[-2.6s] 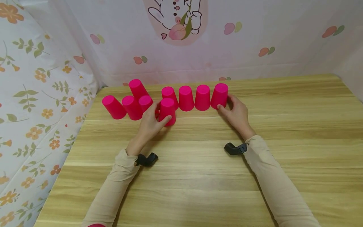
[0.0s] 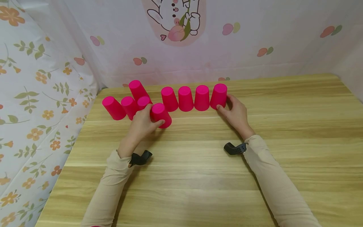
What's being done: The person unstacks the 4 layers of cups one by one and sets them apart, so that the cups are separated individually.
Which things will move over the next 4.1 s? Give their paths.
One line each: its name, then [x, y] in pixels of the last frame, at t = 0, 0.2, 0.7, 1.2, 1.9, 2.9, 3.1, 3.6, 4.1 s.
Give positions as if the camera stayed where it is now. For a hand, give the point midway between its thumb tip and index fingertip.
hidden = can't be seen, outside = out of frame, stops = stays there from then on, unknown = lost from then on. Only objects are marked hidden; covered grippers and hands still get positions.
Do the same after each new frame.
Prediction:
pink plastic cup: [170, 99] [170, 99] [170, 99] [170, 99] [170, 99] [169, 99] [169, 95] [167, 91] [164, 92]
left hand: [161, 116] [158, 116] [155, 116] [153, 105] [167, 94] [169, 91] [169, 89] [167, 85] [165, 86]

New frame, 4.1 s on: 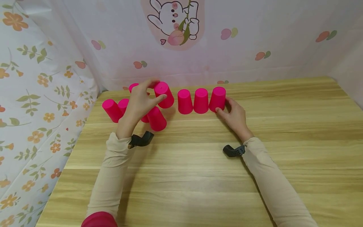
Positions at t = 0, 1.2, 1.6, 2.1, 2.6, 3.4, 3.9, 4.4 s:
pink plastic cup: [164, 95] [163, 100] [160, 105] [146, 111] [131, 112] [135, 121] [139, 128] [139, 129]
left hand: [165, 89] [162, 93] [156, 98] [142, 102] [127, 102] [134, 112] [135, 115] [137, 114]

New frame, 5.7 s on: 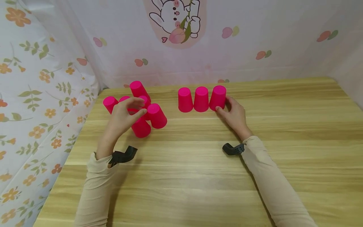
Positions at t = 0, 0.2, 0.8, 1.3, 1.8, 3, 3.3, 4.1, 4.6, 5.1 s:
pink plastic cup: [185, 100] [185, 100] [185, 100] [185, 100] [186, 100] [178, 92] [173, 91] [169, 98] [169, 100] [167, 100]
left hand: [147, 106] [152, 102] [183, 94] [184, 89] [184, 92] [178, 86] [172, 84] [170, 90] [169, 92] [167, 93]

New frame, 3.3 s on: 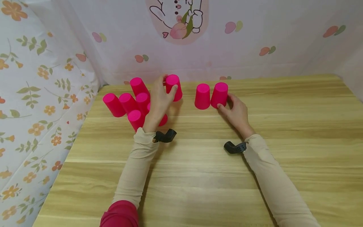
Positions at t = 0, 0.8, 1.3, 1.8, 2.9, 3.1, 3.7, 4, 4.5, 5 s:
pink plastic cup: [174, 88] [170, 96] [170, 97] [168, 97] stops
left hand: [174, 81] [171, 87] [170, 89] [168, 90] [166, 93] [165, 93] [167, 89] [174, 87] [179, 87] [192, 94]

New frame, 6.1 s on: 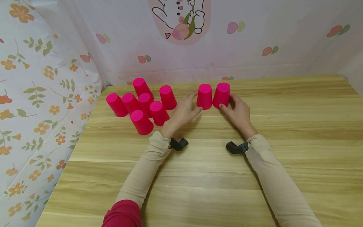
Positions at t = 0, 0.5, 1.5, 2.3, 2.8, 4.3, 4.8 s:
pink plastic cup: [204, 96] [204, 97] [205, 100] [206, 100] [205, 100] [207, 91] [184, 100]
left hand: [201, 100] [203, 100] [204, 100] [204, 100] [206, 98] [207, 90] [183, 100]

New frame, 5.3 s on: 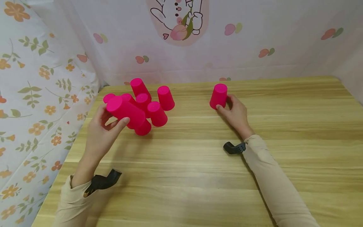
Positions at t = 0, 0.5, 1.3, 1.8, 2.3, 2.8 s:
pink plastic cup: [126, 112] [106, 116] [119, 122] stops
pink plastic cup: [219, 96] [219, 96] [219, 96] [215, 91] [195, 87] [167, 79]
left hand: [125, 111] [105, 116] [118, 122] stops
right hand: [223, 100] [223, 100] [223, 100] [219, 94] [199, 88] [173, 82]

